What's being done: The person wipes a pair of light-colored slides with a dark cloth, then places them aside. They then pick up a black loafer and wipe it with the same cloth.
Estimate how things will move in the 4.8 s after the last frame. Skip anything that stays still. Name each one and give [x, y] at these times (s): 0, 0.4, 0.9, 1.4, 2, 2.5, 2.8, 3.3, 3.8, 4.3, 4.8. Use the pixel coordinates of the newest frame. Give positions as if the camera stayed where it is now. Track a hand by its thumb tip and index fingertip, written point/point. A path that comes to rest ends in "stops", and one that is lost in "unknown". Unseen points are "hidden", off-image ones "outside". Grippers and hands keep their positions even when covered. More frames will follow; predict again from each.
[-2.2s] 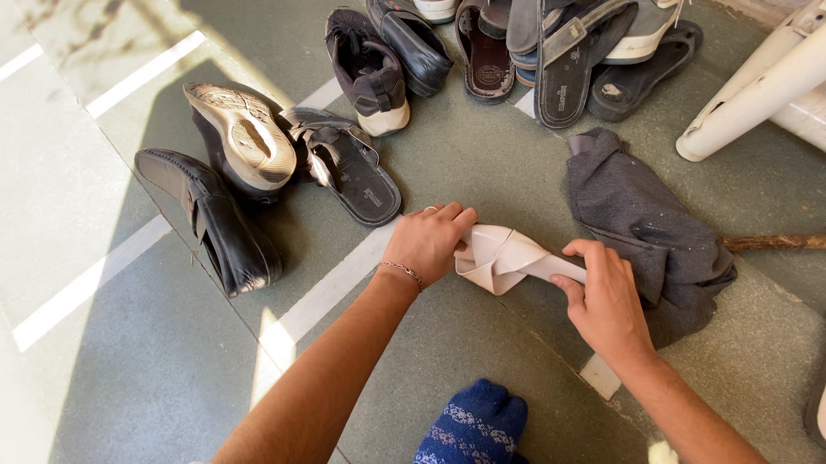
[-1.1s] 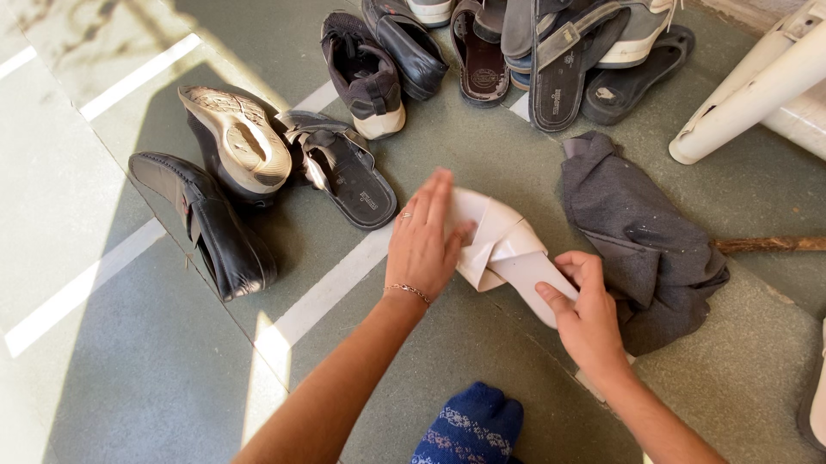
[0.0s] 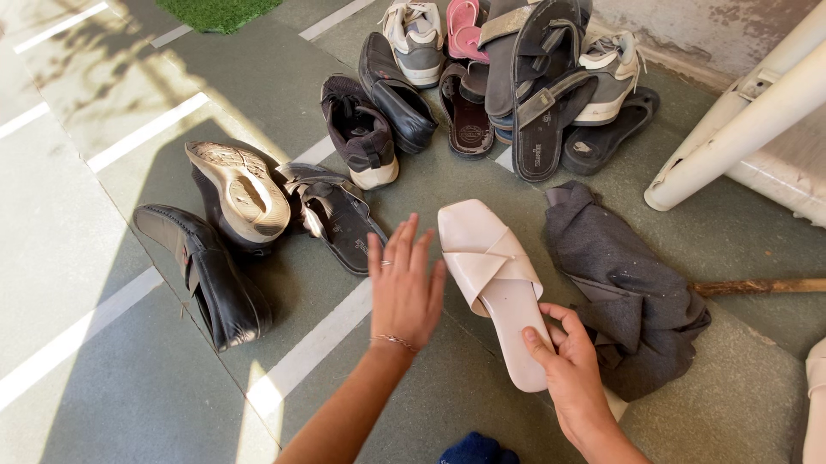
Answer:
cream cross-strap slide: [496, 286] [550, 271] [775, 318] [810, 374] [799, 362] [800, 359] [824, 362] [800, 353] [813, 365] [803, 402] [803, 402]
left hand: [440, 263]/[429, 232] [544, 290]/[508, 246] [768, 378]/[747, 340] [801, 440]/[763, 411] [763, 424]/[723, 393] [762, 440]/[770, 365] [739, 426]/[752, 357] [702, 377]/[775, 336] [719, 361]/[780, 338] [700, 339]/[747, 302] [498, 257]/[528, 217]
right hand: [528, 329]/[534, 310] [569, 322]/[575, 299] [792, 387]/[802, 365] [807, 428]/[816, 419] [737, 417]/[809, 380] [752, 406]/[774, 373] [763, 398]/[789, 364] outside/[765, 351] [817, 459]/[756, 359] [756, 387]/[775, 387] [568, 268]/[565, 241]

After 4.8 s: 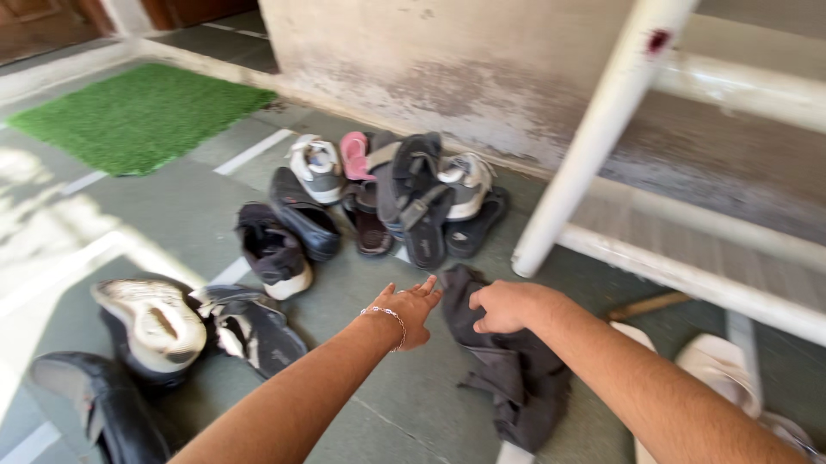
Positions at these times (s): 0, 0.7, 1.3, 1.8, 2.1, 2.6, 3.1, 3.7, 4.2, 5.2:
black loafer with red tag: [303, 214] [303, 214] [303, 214] [303, 214] [315, 184] [350, 186] [363, 187] [377, 231] [419, 273] [433, 275]
left hand: [416, 333]/[438, 291] [305, 343]/[311, 293] [302, 359]/[307, 308] [319, 352]/[324, 302] [335, 312]/[337, 266] [367, 271]/[358, 231] [390, 292]/[387, 252] [405, 319]/[402, 287] [439, 371]/[431, 335] [433, 382]/[434, 339]
right hand: [478, 331]/[474, 306] [385, 309]/[374, 275] [361, 296]/[348, 258] [357, 252]/[355, 196] [358, 257]/[370, 202] [386, 279]/[381, 260] [419, 277]/[407, 268] [433, 302]/[429, 297] [455, 358]/[460, 351] [445, 354]/[443, 356]

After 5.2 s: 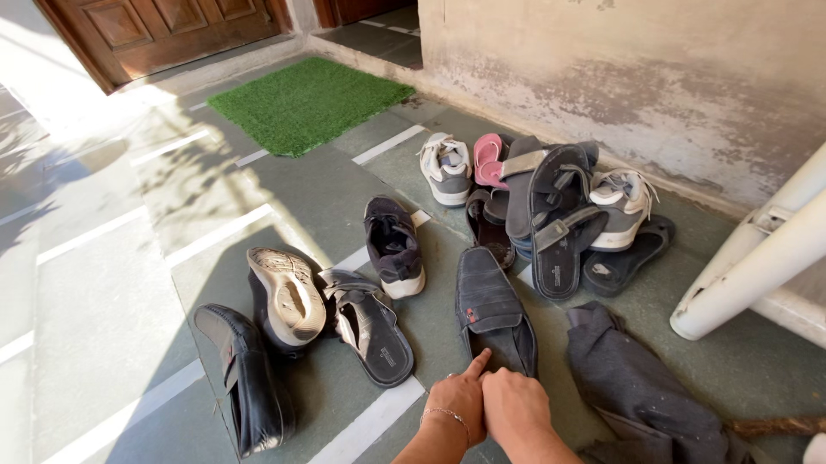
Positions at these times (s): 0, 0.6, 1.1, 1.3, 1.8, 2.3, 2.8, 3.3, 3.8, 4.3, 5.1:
black loafer with red tag: [493, 317] [491, 334] [498, 339] [501, 356] [503, 402] [509, 412] [513, 457] [514, 423] [512, 409] [515, 419] [517, 421]
dark gray cloth: [639, 393] [639, 393] [639, 393] [639, 393] [639, 393] [639, 393] [639, 393] [639, 393] [639, 393] [651, 408] [615, 386]
left hand: [475, 421]/[485, 375] [491, 416]/[492, 378] [482, 404]/[492, 369] [478, 426]/[492, 393] [484, 427]/[511, 398] outside/[491, 436] [512, 405]/[494, 329] [477, 417]/[508, 368] [476, 430]/[506, 370] [475, 427]/[511, 377] outside/[492, 375]
right hand: [494, 395]/[491, 396] [491, 424]/[526, 390] [501, 441]/[508, 354] outside/[510, 374] outside/[521, 394] outside/[519, 440] [519, 398]/[514, 336] [508, 419]/[524, 376] [540, 406]/[537, 387] [650, 393]/[650, 377] [546, 420]/[528, 380]

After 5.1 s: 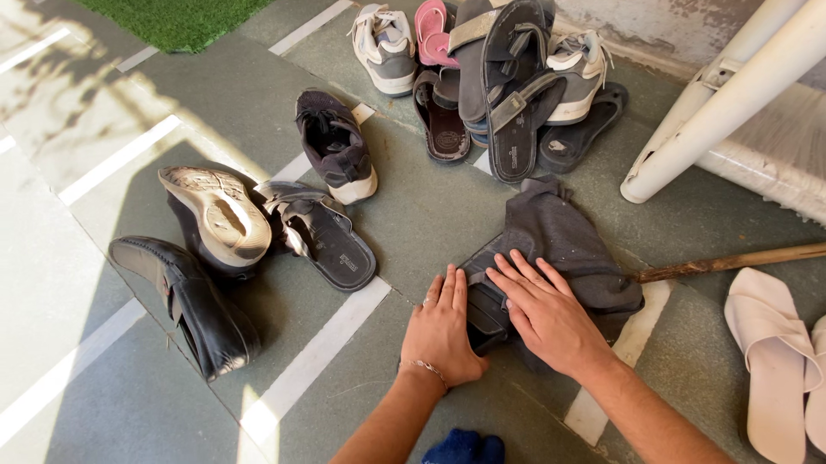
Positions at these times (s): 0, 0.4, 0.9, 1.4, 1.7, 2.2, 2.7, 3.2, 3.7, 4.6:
black loafer with red tag: [484, 303] [480, 301] [476, 313] [483, 309] [484, 307] [476, 313] [462, 321] [464, 318] [467, 315] [462, 322]
dark gray cloth: [572, 264] [573, 260] [538, 270] [580, 252] [558, 238] [533, 249] [549, 279] [552, 282] [555, 282] [541, 285]
left hand: [480, 362]/[454, 269] [468, 354]/[467, 270] [457, 356]/[481, 281] [460, 360]/[479, 282] [459, 359]/[477, 280] [461, 358]/[476, 281] [460, 352]/[471, 281] [461, 346]/[446, 268] [458, 343]/[447, 268] [455, 344]/[439, 275]
right hand: [509, 303]/[490, 268] [521, 291]/[519, 263] [554, 226]/[586, 190] [655, 204]/[655, 210] [618, 183]/[627, 183] [523, 313]/[521, 305] [465, 328]/[480, 272] [461, 332]/[481, 275] [461, 326]/[481, 270] [458, 313]/[474, 262]

